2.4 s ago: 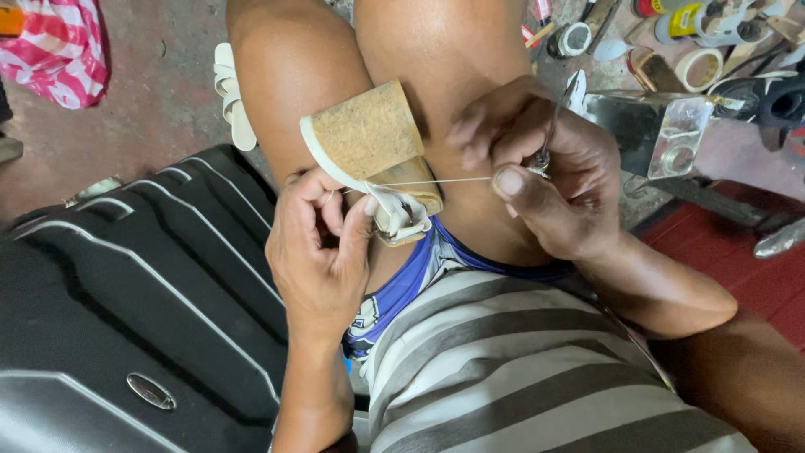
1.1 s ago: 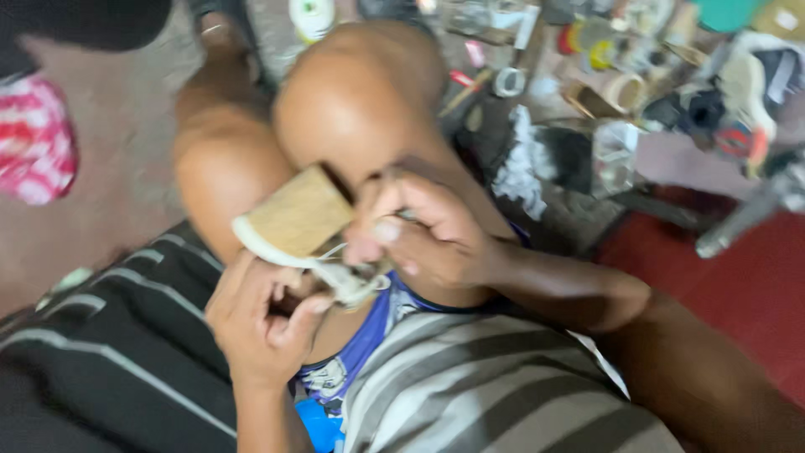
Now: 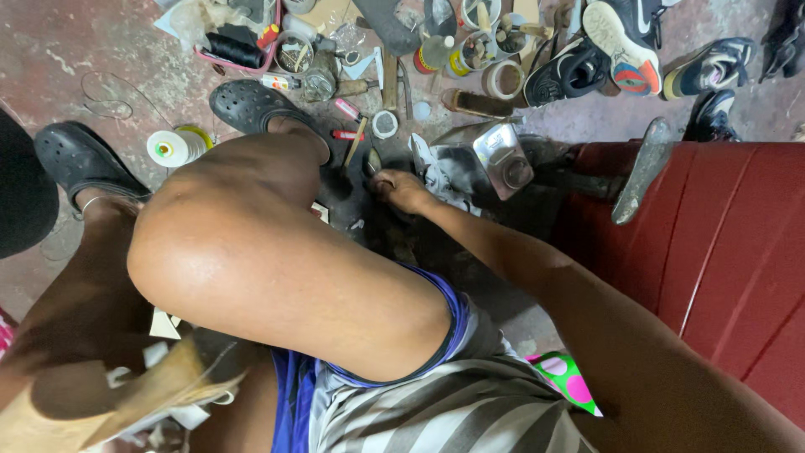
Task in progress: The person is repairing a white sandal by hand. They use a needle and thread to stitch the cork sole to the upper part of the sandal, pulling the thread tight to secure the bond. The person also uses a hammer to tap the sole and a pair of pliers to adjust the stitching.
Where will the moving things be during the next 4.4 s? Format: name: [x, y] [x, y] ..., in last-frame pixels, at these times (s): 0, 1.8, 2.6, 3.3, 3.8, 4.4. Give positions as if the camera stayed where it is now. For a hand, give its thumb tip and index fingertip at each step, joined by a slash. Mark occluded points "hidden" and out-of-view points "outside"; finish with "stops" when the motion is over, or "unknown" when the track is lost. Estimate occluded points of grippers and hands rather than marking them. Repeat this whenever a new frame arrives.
white sandal with cork heel: [119, 396] [153, 179] [131, 203] [104, 233] [119, 323] [248, 250]
large metal scissors: hidden hidden hidden hidden [449, 175] [445, 191]
length of white thread: hidden hidden [146, 211] [178, 240] [209, 267] [221, 271]
left hand: [227, 354]/[208, 332] [338, 48]/[330, 34] [236, 171]/[229, 152] [89, 271]/[108, 265] [94, 373]/[113, 344] [255, 286]/[253, 309]
right hand: [371, 182]/[365, 182] outside [413, 191]/[423, 184] [430, 193]/[437, 197] [448, 176]/[442, 183] [477, 169]/[466, 218]

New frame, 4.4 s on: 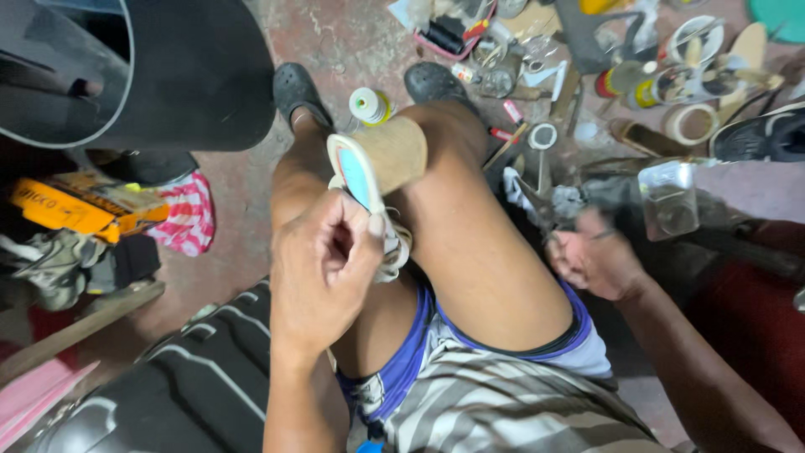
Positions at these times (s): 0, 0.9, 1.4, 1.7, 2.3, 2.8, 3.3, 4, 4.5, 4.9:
white sandal with cork heel: [375, 189] [361, 175] [361, 173] [364, 168] [349, 169] [336, 173] [407, 189] [402, 186] [404, 186] [397, 194]
large metal scissors: [546, 219] [576, 232] [521, 244] [511, 221] [521, 196] [519, 132] [484, 88] [474, 103] [514, 295] [484, 262]
length of white thread: [342, 202] [358, 211] [381, 214] [377, 206] [356, 200] [337, 193] [405, 185] [399, 212] [392, 215] [386, 219]
left hand: [369, 219]/[359, 238] [375, 228]/[359, 234] [392, 222]/[366, 231] [396, 220]/[372, 228] [399, 230]/[352, 210] [277, 204]/[284, 187] [351, 149]/[372, 159] [390, 191]/[367, 177] [371, 181]/[364, 182] [371, 189]/[361, 190]
right hand: [589, 209]/[558, 253] [640, 303]/[606, 305] [597, 291]/[620, 297] [565, 249]/[612, 254] [576, 256]/[569, 265] [544, 211]/[506, 196] [501, 157]/[453, 106] [454, 130]/[452, 119] [539, 388]/[536, 343] [536, 323]/[516, 326]

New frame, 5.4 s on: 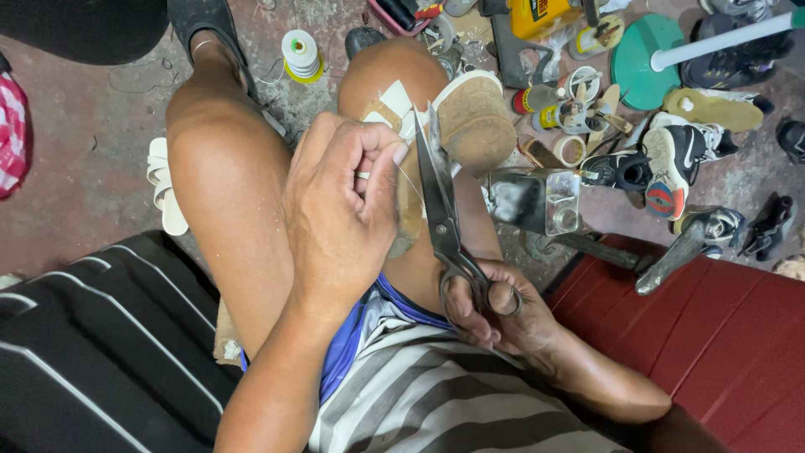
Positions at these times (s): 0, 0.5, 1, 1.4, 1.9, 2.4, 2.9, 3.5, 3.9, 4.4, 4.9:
white sandal with cork heel: [434, 151] [429, 159] [352, 165] [362, 122] [313, 91] [308, 84] [322, 91] [293, 122] [282, 127] [346, 169] [360, 151]
brass-handled stitching awl: hidden hidden [460, 178] [460, 178] hidden hidden hidden hidden [533, 228] [445, 226] [450, 210]
large metal scissors: [447, 233] [444, 240] [520, 202] [503, 181] hidden hidden hidden hidden hidden hidden hidden
left hand: [395, 150]/[388, 147] [374, 144]/[366, 135] [320, 163]/[302, 139] [329, 139]/[303, 132] [288, 108]/[254, 86] [271, 113]/[257, 104] [257, 106]/[266, 83] [210, 133]/[216, 77] [209, 132]/[214, 84] [318, 212]/[301, 168] [395, 277]/[370, 229]
right hand: [510, 291]/[467, 311] [470, 312]/[469, 323] [520, 248]/[519, 265] [476, 190]/[484, 204] [450, 188]/[452, 193] [449, 192]/[454, 193] [454, 196]/[462, 194] [475, 221]/[474, 225] [539, 194]/[529, 203] [401, 247]/[416, 207] [405, 227]/[420, 218]

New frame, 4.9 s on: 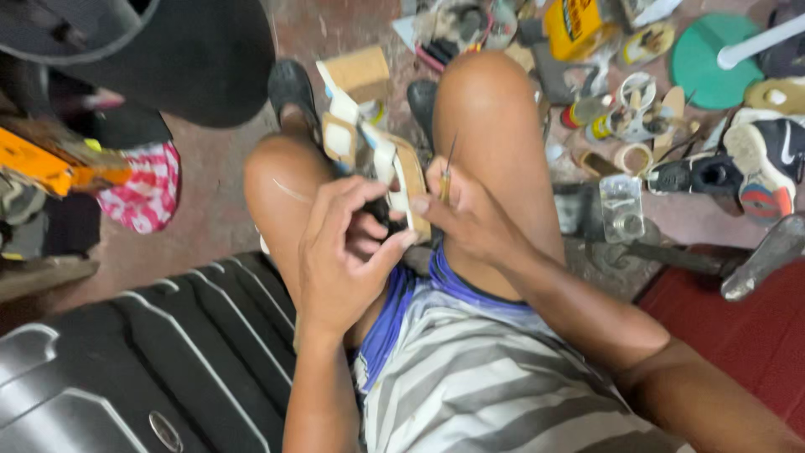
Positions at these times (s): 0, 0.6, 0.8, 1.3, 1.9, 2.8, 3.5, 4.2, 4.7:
white sandal with cork heel: [375, 145] [362, 168] [358, 166] [368, 170] [368, 170] [357, 172] [353, 172] [351, 175] [349, 178]
brass-handled stitching awl: [445, 181] [431, 192] [444, 197] [479, 211] [460, 211] [449, 205] [445, 207] stops
left hand: [404, 240]/[377, 198] [417, 254]/[387, 225] [409, 248]/[378, 222] [418, 250]/[395, 219] [416, 250]/[389, 218] [426, 244]/[389, 215] [420, 245]/[391, 215] [420, 242]/[389, 212] [396, 236]/[378, 208]
right hand: [416, 203]/[432, 198] [407, 217]/[422, 214] [453, 207]/[443, 202] [471, 231]/[456, 216] [462, 231]/[439, 214] [481, 235]/[444, 214] [472, 222]/[441, 213] [455, 237]/[449, 224] [444, 233]/[442, 213]

